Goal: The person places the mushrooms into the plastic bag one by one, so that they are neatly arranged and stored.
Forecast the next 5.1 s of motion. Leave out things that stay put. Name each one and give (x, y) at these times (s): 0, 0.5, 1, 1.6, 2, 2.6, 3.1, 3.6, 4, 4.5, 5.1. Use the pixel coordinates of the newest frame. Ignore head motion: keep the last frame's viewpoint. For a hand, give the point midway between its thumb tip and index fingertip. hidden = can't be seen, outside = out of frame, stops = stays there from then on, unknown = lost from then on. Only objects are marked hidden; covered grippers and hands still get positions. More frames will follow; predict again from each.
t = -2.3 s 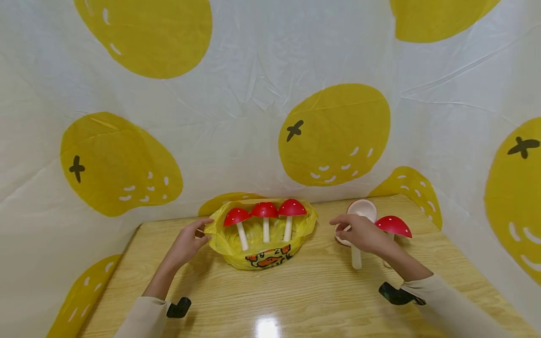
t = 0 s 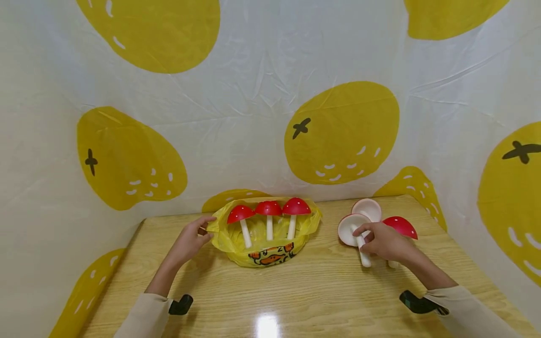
red-capped toy mushroom with white stem: (356, 234) (347, 227) (346, 224) (336, 217) (323, 214) (308, 201) (289, 201) (264, 205) (250, 209) (241, 221) (238, 227)
right hand: (363, 245) (355, 240) (349, 236) (346, 232) (334, 228) (316, 213) (298, 211) (275, 216) (260, 220) (252, 228) (247, 240)

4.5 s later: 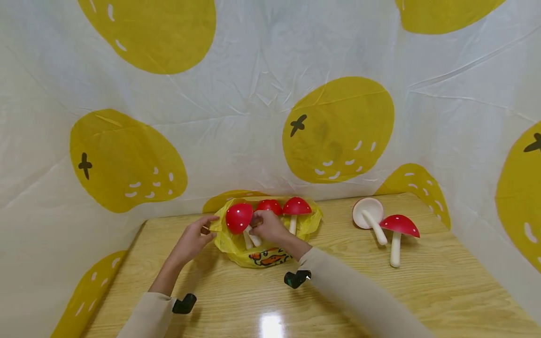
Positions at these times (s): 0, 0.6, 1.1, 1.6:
red-capped toy mushroom with white stem: (241, 222) (239, 228) (239, 231) (238, 233)
right hand: (252, 229) (248, 241) (249, 244) (267, 236)

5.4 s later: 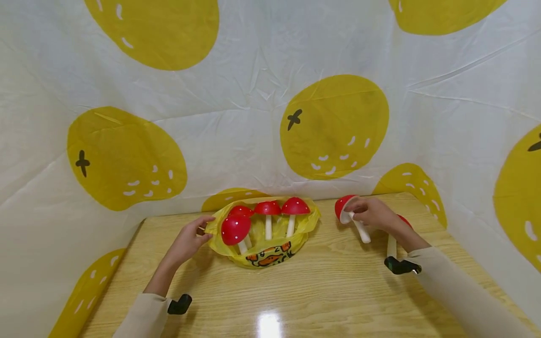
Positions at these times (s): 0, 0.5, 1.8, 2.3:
red-capped toy mushroom with white stem: (349, 213) (344, 210) (316, 203) (300, 198)
right hand: (355, 215) (348, 216) (323, 212) (305, 207)

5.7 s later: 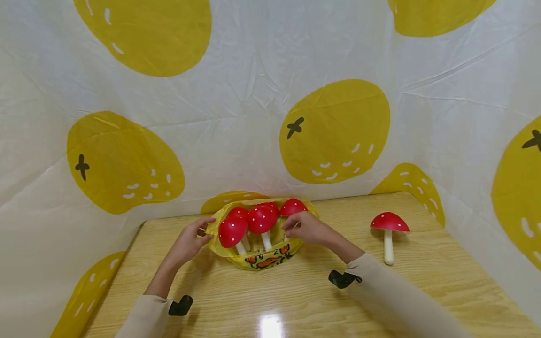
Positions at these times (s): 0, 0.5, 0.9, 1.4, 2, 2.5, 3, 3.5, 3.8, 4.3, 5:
red-capped toy mushroom with white stem: (390, 228) (390, 228) (390, 228) (390, 228) (390, 228) (394, 225) (387, 223) (378, 220) (370, 212) (354, 205) (325, 200)
right hand: (291, 234) (321, 230) (344, 231) (371, 231) (397, 235) (398, 245) (390, 242) (382, 234) (375, 229) (360, 222) (332, 218)

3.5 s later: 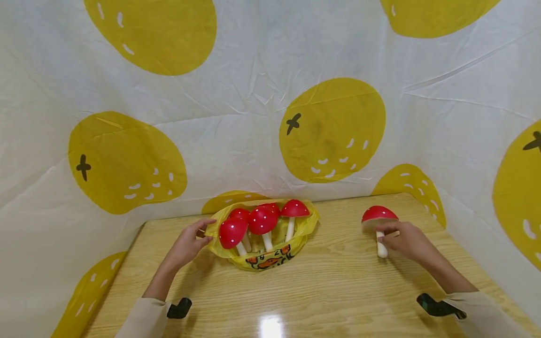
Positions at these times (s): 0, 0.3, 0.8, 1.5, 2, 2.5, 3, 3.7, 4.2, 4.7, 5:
red-capped toy mushroom with white stem: (380, 223) (371, 215) (356, 208) (326, 202) (311, 199) (291, 201) (286, 207) (290, 211) stops
right hand: (383, 236) (376, 230) (361, 224) (333, 219) (315, 214) (297, 217) (291, 223) (297, 230) (307, 234) (315, 227) (318, 227)

